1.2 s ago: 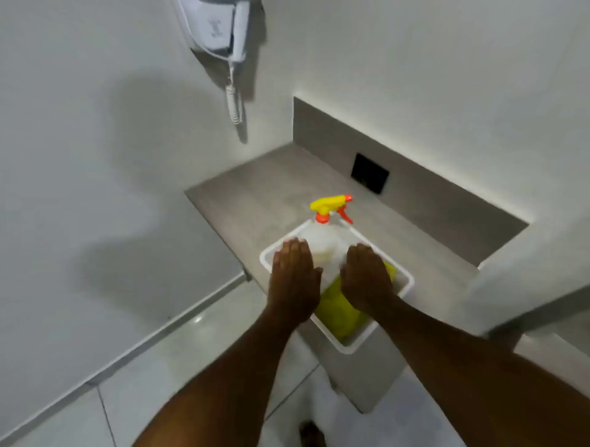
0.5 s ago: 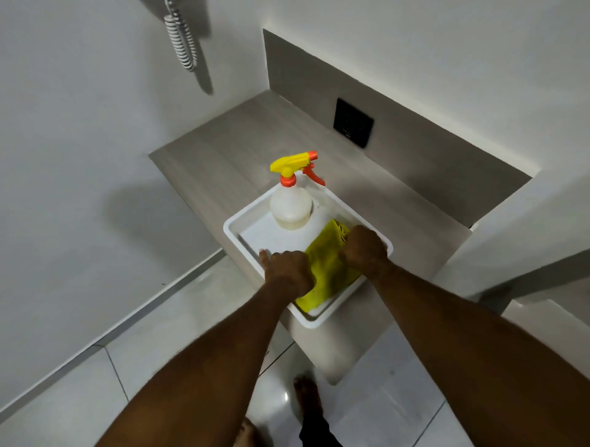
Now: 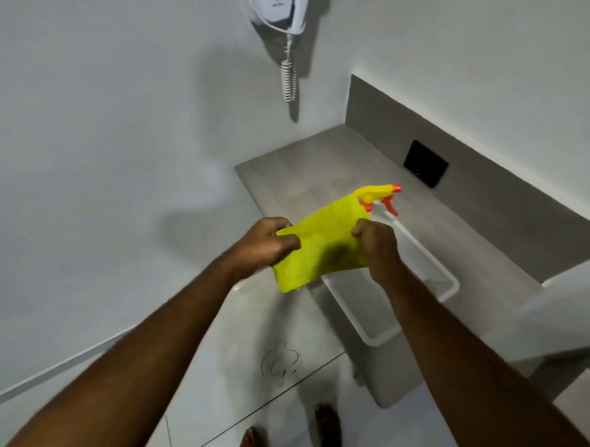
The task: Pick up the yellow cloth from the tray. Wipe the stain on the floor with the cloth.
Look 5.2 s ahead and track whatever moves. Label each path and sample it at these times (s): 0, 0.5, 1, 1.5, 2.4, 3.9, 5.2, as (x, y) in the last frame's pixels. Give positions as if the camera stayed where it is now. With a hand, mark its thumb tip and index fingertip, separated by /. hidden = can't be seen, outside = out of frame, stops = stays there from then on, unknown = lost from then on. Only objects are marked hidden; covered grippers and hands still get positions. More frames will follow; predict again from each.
yellow cloth: (323, 242) (218, 290) (267, 361) (284, 373) (292, 350) (276, 363) (261, 365)
left hand: (298, 244)/(295, 245) (189, 292)/(183, 291) (246, 370)/(246, 367) (265, 384)/(267, 384) (251, 401)/(237, 362) (250, 398)/(233, 361) (249, 398)/(231, 361)
right hand: (354, 225)/(350, 235) (247, 284)/(251, 271) (280, 357)/(282, 355) (297, 366)/(295, 362) (286, 361)/(279, 350) (264, 372)/(264, 355) (257, 376)/(245, 370)

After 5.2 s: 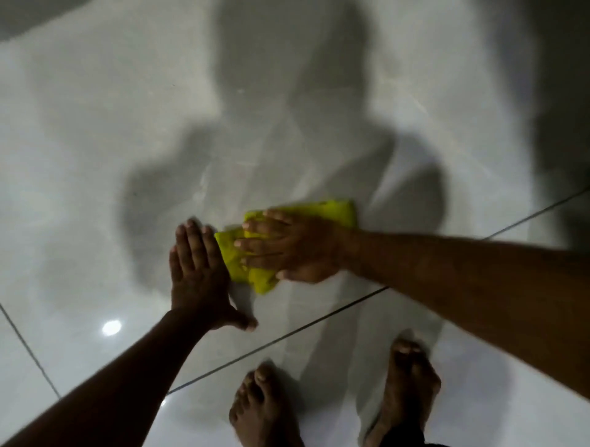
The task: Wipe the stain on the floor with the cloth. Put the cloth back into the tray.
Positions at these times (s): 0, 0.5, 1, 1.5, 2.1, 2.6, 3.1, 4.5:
yellow cloth: (286, 238) (318, 179) (341, 234) (340, 287) hidden hidden hidden hidden
left hand: (262, 330)/(199, 227) (262, 331)/(202, 226) (261, 331)/(201, 225) (263, 330)/(192, 238) outside unknown
right hand: (277, 267)/(242, 252) (284, 197)/(287, 156) (310, 238)/(329, 205) (362, 287)/(387, 253) unknown

